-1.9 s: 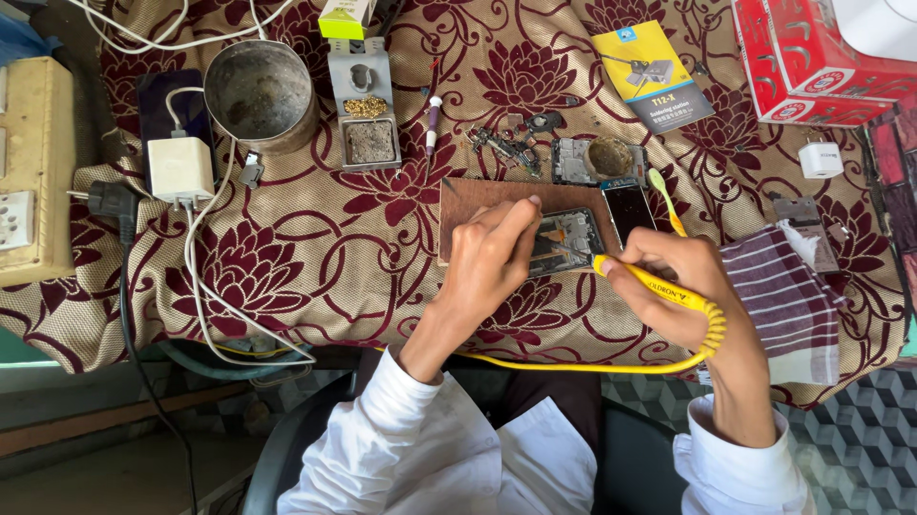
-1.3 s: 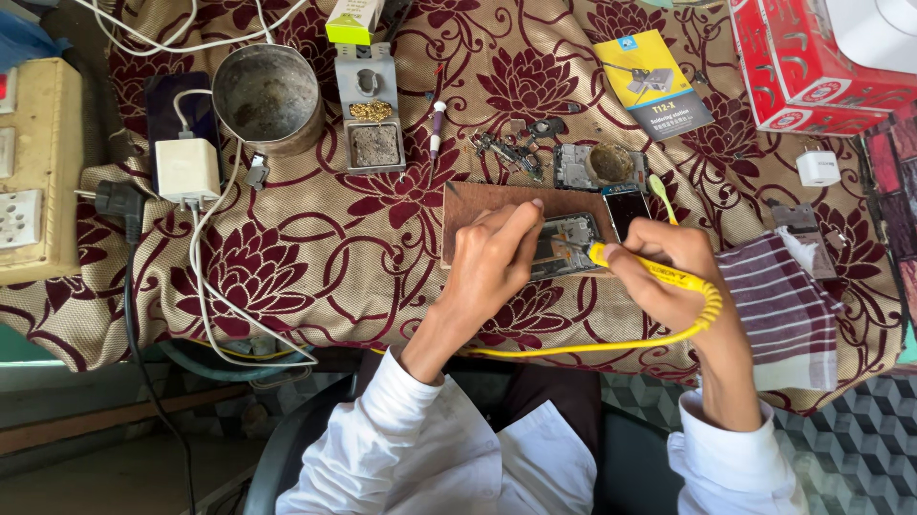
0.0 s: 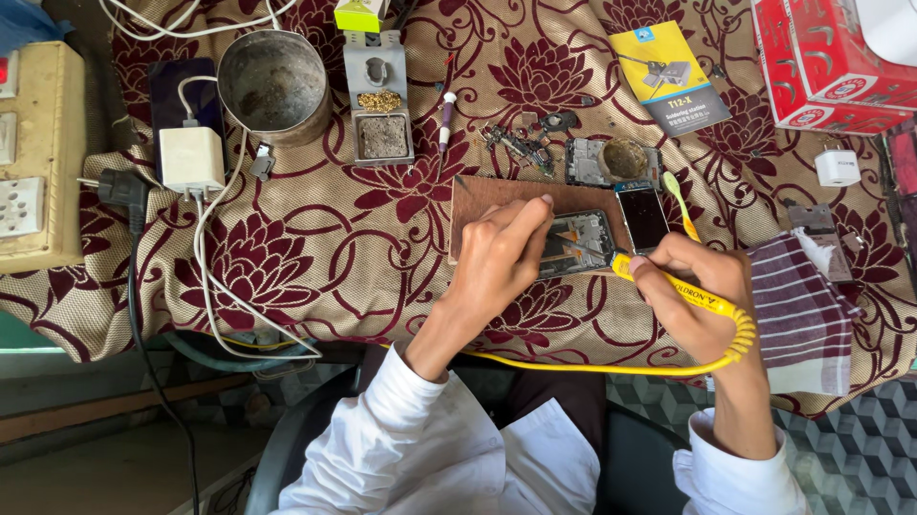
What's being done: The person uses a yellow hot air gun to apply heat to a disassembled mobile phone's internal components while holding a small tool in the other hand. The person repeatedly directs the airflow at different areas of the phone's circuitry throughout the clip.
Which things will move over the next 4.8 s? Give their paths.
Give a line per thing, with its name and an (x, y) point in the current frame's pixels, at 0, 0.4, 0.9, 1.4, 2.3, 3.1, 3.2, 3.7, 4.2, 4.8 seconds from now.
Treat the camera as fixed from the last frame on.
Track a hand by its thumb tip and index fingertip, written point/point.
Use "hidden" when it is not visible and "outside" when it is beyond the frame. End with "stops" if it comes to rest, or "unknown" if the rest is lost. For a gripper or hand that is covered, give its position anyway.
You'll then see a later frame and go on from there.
yellow soldering iron: (668, 285) (682, 302) (672, 308) (674, 309) (667, 335) (650, 332) (651, 332) (687, 329) (673, 294) (679, 292)
small green-handled tool: hidden hidden (525, 218) (523, 214) (527, 213) (536, 212) (539, 210) (550, 212) (534, 229) (528, 212)
left hand: (545, 222)/(547, 204) (543, 221)/(546, 206) (539, 218)/(532, 215) (536, 214)/(532, 205) (539, 214)/(535, 205) (547, 212)/(541, 205) (552, 212)/(544, 204) (569, 213)/(557, 205) (550, 229)/(540, 224) (541, 212)/(531, 206)
right hand: (641, 264)/(655, 284) (657, 279)/(666, 296) (650, 289)/(662, 305) (651, 288)/(664, 306) (648, 311)/(658, 323) (627, 308)/(639, 319) (629, 309)/(640, 318) (667, 309)/(674, 320) (645, 276)/(657, 292) (648, 274)/(663, 291)

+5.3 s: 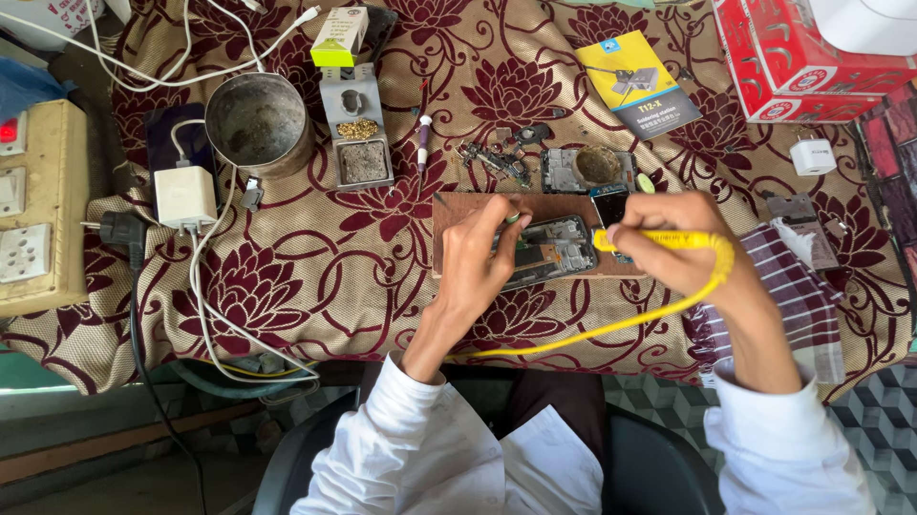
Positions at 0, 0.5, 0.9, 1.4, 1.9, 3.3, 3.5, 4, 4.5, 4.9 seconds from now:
yellow soldering iron: (649, 240) (634, 186) (643, 186) (646, 169) (644, 174) (644, 180) (640, 180) (653, 181) (636, 170) (636, 165)
left hand: (523, 218)/(511, 220) (520, 216)/(509, 214) (523, 215)/(510, 208) (523, 212)/(517, 198) (527, 213)/(521, 198) (518, 210)/(510, 201) (523, 216)/(518, 203) (524, 215)/(520, 199) stops
right hand: (616, 240)/(632, 249) (605, 198)/(624, 208) (609, 213)/(612, 212) (614, 194)/(637, 201) (608, 202)/(617, 206) (609, 206)/(623, 211) (606, 210)/(618, 213) (619, 196)/(637, 208) (602, 199)/(614, 205) (597, 190)/(627, 199)

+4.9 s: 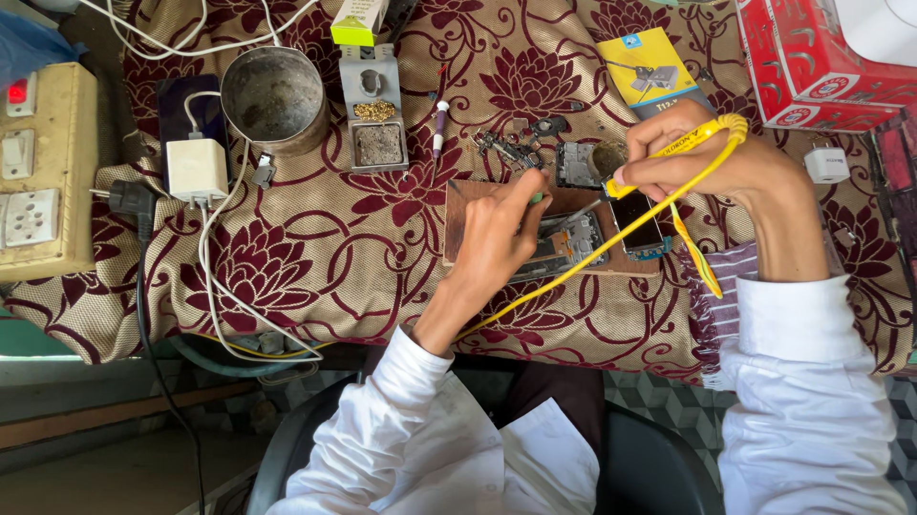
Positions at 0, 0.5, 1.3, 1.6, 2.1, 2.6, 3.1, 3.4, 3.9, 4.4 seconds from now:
yellow soldering iron: (659, 159) (657, 162) (665, 165) (674, 177) (705, 234) (696, 276) (684, 269) (675, 273) (681, 238) (670, 253)
right hand: (617, 183)/(647, 194) (619, 186)/(638, 196) (627, 185)/(647, 195) (633, 191)/(650, 200) (669, 233)/(679, 239) (663, 265)/(669, 266) (653, 258)/(664, 274) (636, 270)/(650, 279) (646, 227)/(661, 254) (631, 259)/(643, 263)

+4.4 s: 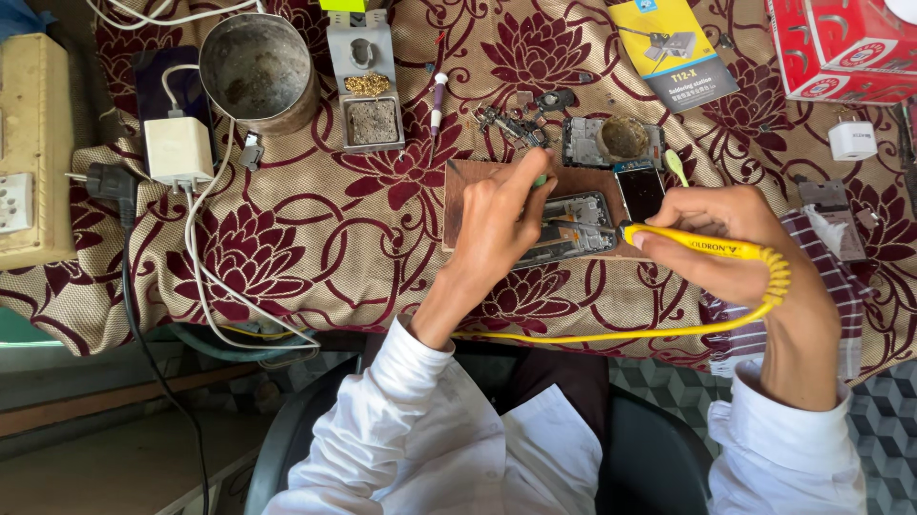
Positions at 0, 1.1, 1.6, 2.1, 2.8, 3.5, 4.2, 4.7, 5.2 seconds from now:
yellow soldering iron: (685, 242) (686, 238) (698, 267) (692, 285) (697, 289) (698, 290) (694, 276) (686, 254) (689, 249)
right hand: (642, 247)/(655, 251) (649, 232)/(669, 250) (663, 253)/(674, 273) (660, 265)/(671, 283) (666, 269)/(674, 285) (670, 269)/(677, 285) (662, 255)/(678, 284) (647, 243)/(661, 264) (652, 252)/(660, 260)

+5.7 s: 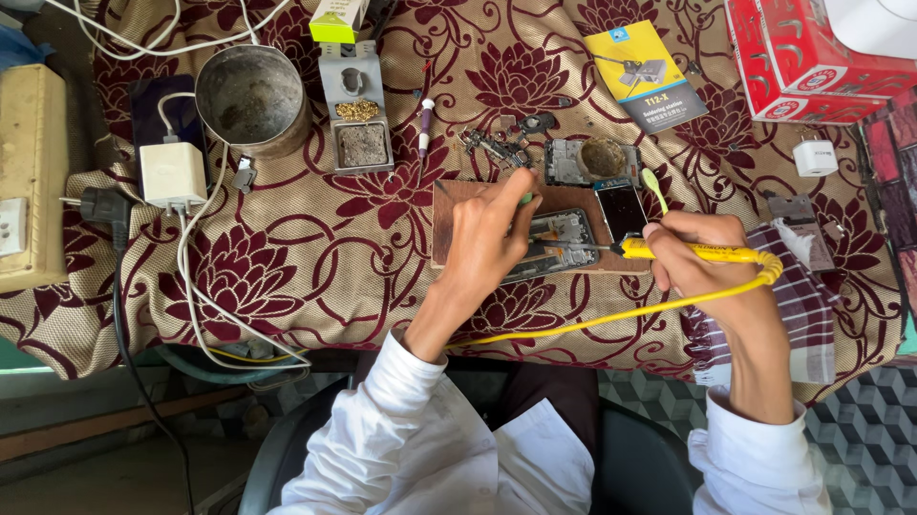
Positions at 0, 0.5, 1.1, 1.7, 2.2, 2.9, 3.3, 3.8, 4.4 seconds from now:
right hand: (650, 233)/(651, 263) (640, 260)/(648, 267) (641, 225)/(659, 251) (634, 263)/(636, 258) (638, 237)/(656, 255) (636, 238)/(658, 260) (636, 239)/(649, 256) (629, 255)/(646, 269) (627, 259)/(639, 269)

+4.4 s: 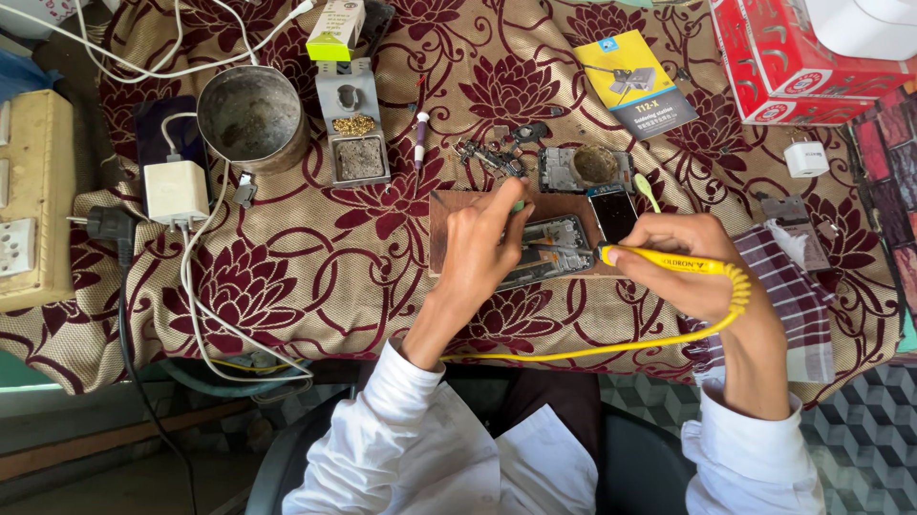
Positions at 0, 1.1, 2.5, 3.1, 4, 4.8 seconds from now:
yellow soldering iron: (659, 260) (659, 264) (650, 312) (650, 312) (643, 327) (628, 317)
small green-handled tool: (517, 207) (518, 208) (502, 208) (498, 219) (490, 229) (488, 240)
left hand: (526, 209)/(519, 202) (523, 211)/(520, 200) (517, 209)/(506, 200) (514, 217)/(499, 216) (509, 228)/(491, 230) (508, 237)/(485, 238)
right hand: (616, 263)/(629, 273) (617, 264)/(630, 269) (619, 292)/(629, 300) (617, 292)/(628, 296) (613, 307)/(624, 314) (599, 298)/(607, 298)

